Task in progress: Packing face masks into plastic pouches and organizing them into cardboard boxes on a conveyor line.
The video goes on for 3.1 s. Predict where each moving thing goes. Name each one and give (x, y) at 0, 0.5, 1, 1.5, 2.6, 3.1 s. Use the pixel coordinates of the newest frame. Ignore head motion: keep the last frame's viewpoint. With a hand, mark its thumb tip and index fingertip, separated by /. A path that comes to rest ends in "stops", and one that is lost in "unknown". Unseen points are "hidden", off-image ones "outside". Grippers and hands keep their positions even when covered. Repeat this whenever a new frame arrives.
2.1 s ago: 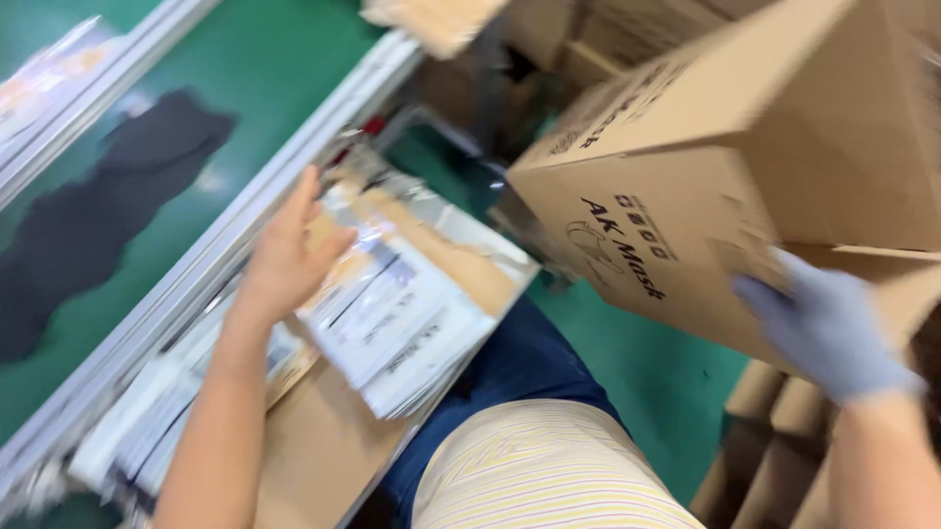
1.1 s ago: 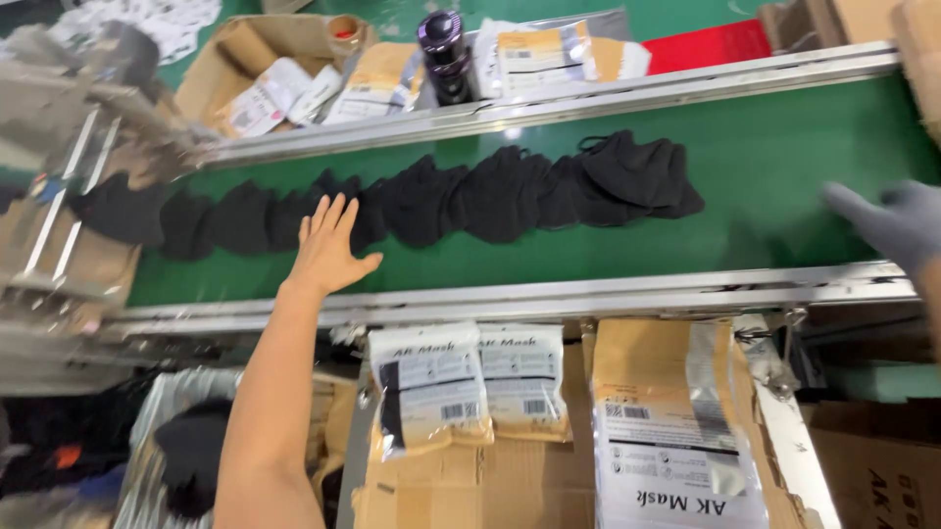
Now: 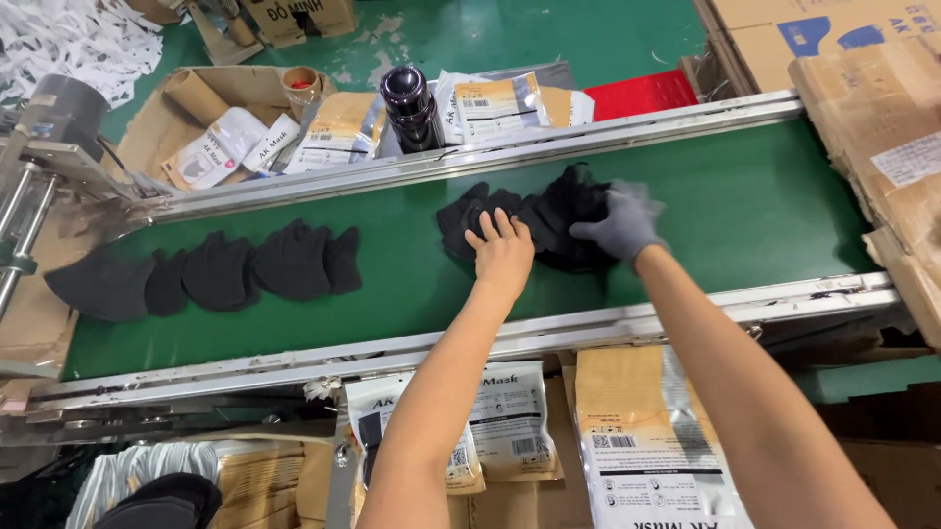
stack of black face masks: (537, 223) (607, 322) (649, 430) (644, 431) (717, 475) (663, 421)
AK Mask plastic pouch: (647, 441) (647, 441) (647, 441) (647, 441) (609, 403) (636, 436)
left hand: (515, 253)/(511, 215) (595, 327)/(568, 273) (603, 449)/(609, 342) (622, 460)/(610, 351) (655, 441)/(651, 433) outside/(717, 488)
right hand: (583, 231)/(619, 195) (612, 359)/(636, 278) (626, 455)/(649, 338) (634, 438)/(622, 382) (694, 462)/(685, 438) (675, 475)/(662, 446)

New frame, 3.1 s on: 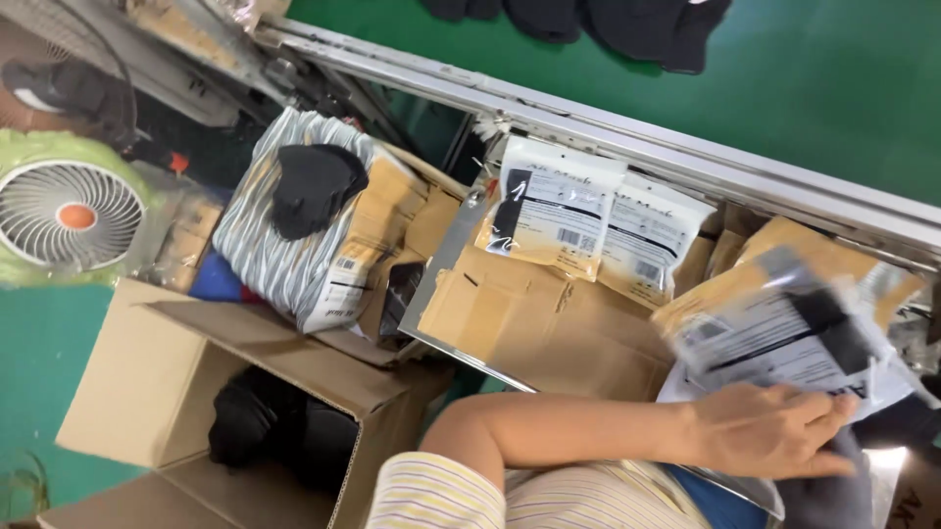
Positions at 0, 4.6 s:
AK Mask plastic pouch: (772, 331) (647, 213)
left hand: (836, 466)/(853, 404) (338, 30)/(322, 6)
right hand: (771, 390)/(770, 364) outside

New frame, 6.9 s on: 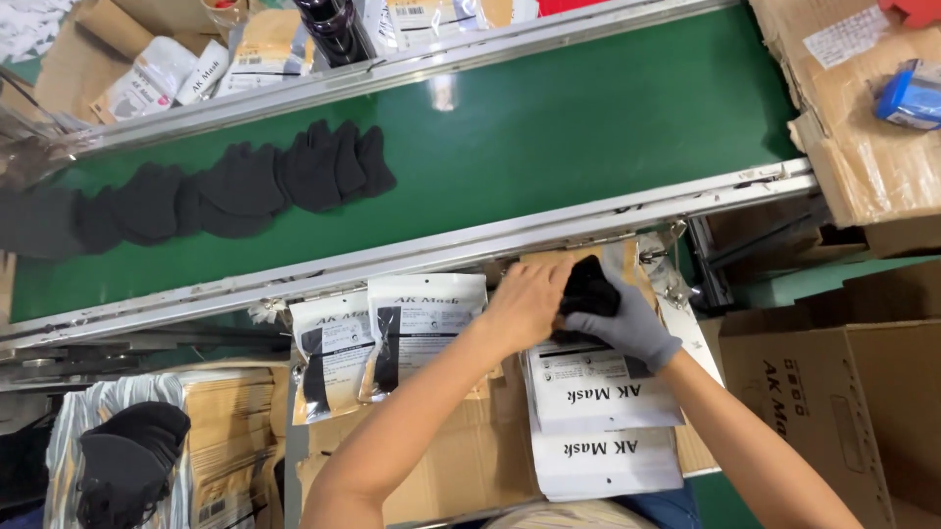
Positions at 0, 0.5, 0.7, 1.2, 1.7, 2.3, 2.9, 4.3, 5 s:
open AK Mask cardboard box: (838, 419) (838, 419) (838, 419) (838, 419) (838, 419) (838, 419) (838, 419) (838, 419) (872, 442)
stack of black face masks: (585, 298) (602, 304) (602, 299) (626, 365) (619, 361) (472, 423) hidden hidden hidden
AK Mask plastic pouch: (595, 360) (595, 360) (586, 339) (546, 306) (537, 334) (536, 441) (377, 354) outside outside
blue self-inking stamp: (912, 97) (912, 97) (912, 97) (912, 97) (912, 97) (912, 97) (912, 97) (912, 97) (920, 128)
left hand: (570, 342)/(566, 251) (574, 396)/(592, 353) (592, 369)/(588, 349) (580, 309)/(574, 312) (599, 372)/(603, 330) (593, 441)/(593, 436) (313, 294)/(313, 300) outside/(939, 322) (758, 381)/(797, 376)
right hand: (571, 326)/(578, 282) (612, 348)/(579, 299) (604, 331)/(586, 286) (632, 377)/(623, 343) (600, 396)/(598, 363) (565, 457)/(556, 427) (495, 373)/(499, 357) outside (877, 122)/(912, 143)

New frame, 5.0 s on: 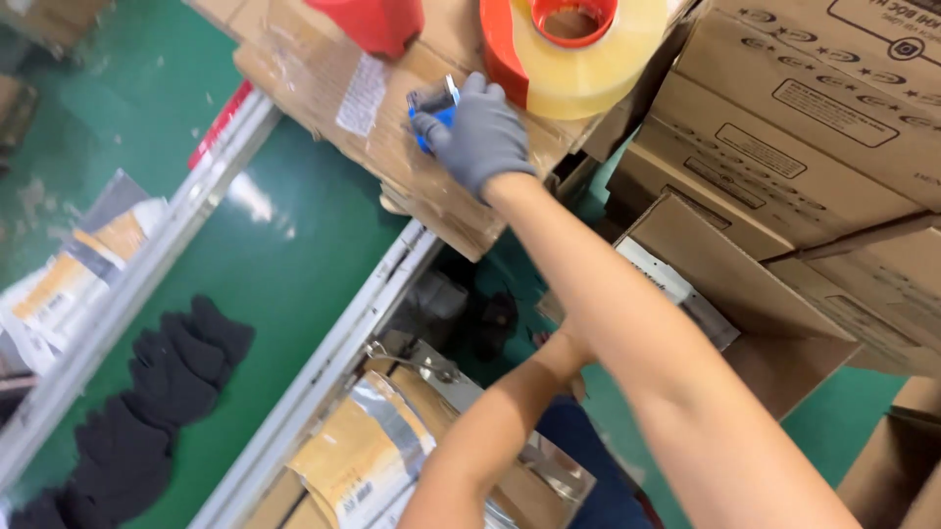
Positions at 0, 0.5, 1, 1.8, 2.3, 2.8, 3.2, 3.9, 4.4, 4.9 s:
open AK Mask cardboard box: (713, 316) (664, 263) (624, 236) outside stops
blue self-inking stamp: (437, 118) (665, 360) (627, 364) (410, 185) (408, 175) (406, 165) (404, 156) (404, 156) (404, 156) hidden
stack of black face masks: (154, 397) (154, 397) (154, 397) (154, 397) (321, 303) (305, 298) (315, 299) (456, 375) (473, 387) (493, 360)
left hand: (614, 314)/(633, 284) (608, 322)/(639, 301) (652, 321)/(651, 310) outside outside (234, 510)/(169, 478) (229, 455)/(195, 447) outside outside/(332, 519) outside
right hand: (419, 122)/(469, 94) (660, 377)/(650, 336) (619, 365)/(617, 355) (439, 168)/(448, 146) (308, 301)/(357, 242) (218, 417)/(215, 377) (257, 420)/(243, 383) outside/(346, 528) outside (475, 514)/(441, 485)

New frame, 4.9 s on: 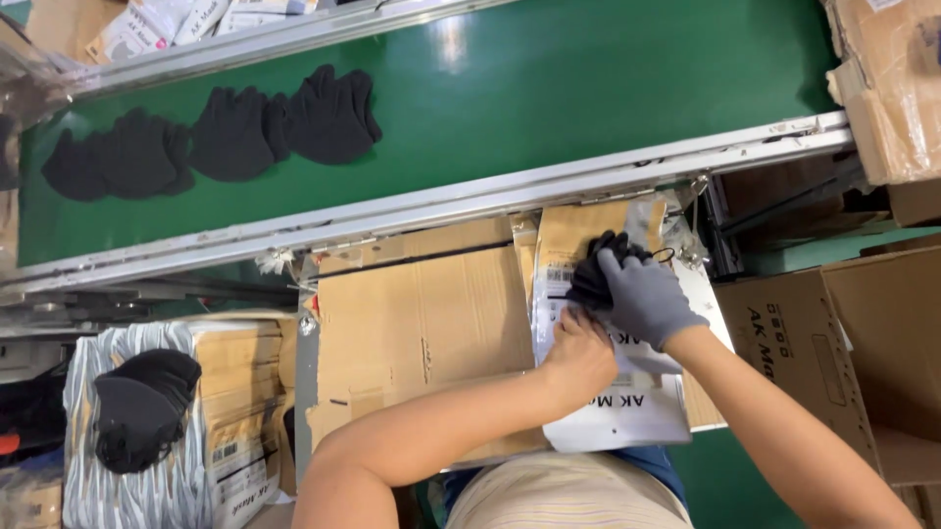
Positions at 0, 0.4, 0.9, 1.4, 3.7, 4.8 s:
stack of black face masks: (606, 272) (621, 258) (647, 317) (655, 293) hidden hidden
AK Mask plastic pouch: (595, 309) (596, 302) (579, 264) (568, 323) (367, 312) (367, 312)
stack of black face masks: (235, 135) (235, 135) (235, 135) (235, 135) (358, 85) (565, 157)
left hand: (589, 358)/(587, 323) (606, 345)/(620, 322) (601, 283)/(607, 271) (650, 365)/(643, 330) (314, 172)/(284, 111) (529, 174)/(512, 119)
right hand: (612, 308)/(609, 270) (641, 294)/(619, 234) (647, 317)/(634, 298) (649, 323)/(639, 299) (686, 153)/(694, 161) (572, 145)/(574, 125)

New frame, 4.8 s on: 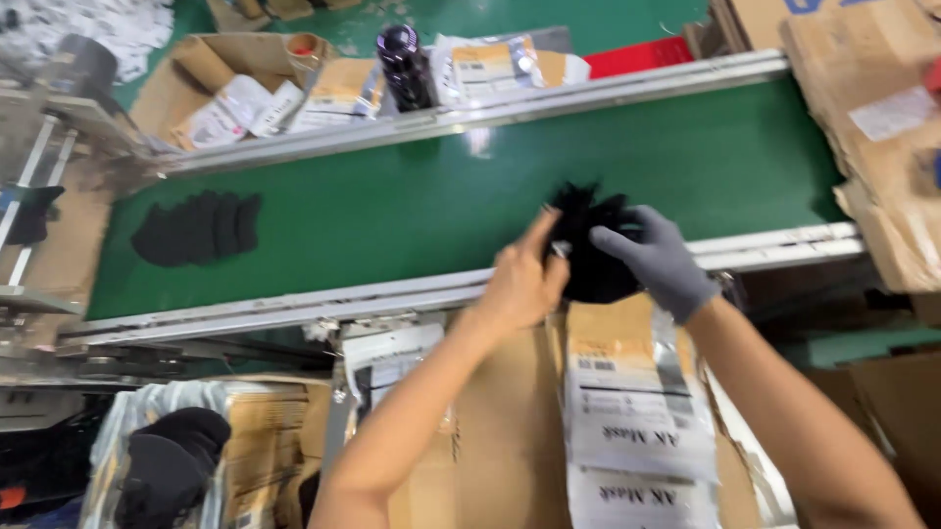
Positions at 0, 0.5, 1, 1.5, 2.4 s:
stack of black face masks: (593, 247) (627, 342) (625, 351) (647, 353) (689, 409)
AK Mask plastic pouch: (635, 389) (635, 389) (635, 389) (631, 386) (621, 351)
left hand: (559, 257)/(547, 210) (604, 387)/(609, 288) (596, 388)/(602, 292) (619, 442)/(636, 406) (641, 386)/(646, 370)
right hand: (598, 236)/(601, 218) (615, 393)/(649, 300) (607, 379)/(611, 320) (653, 394)/(653, 337) (665, 417)/(658, 404)

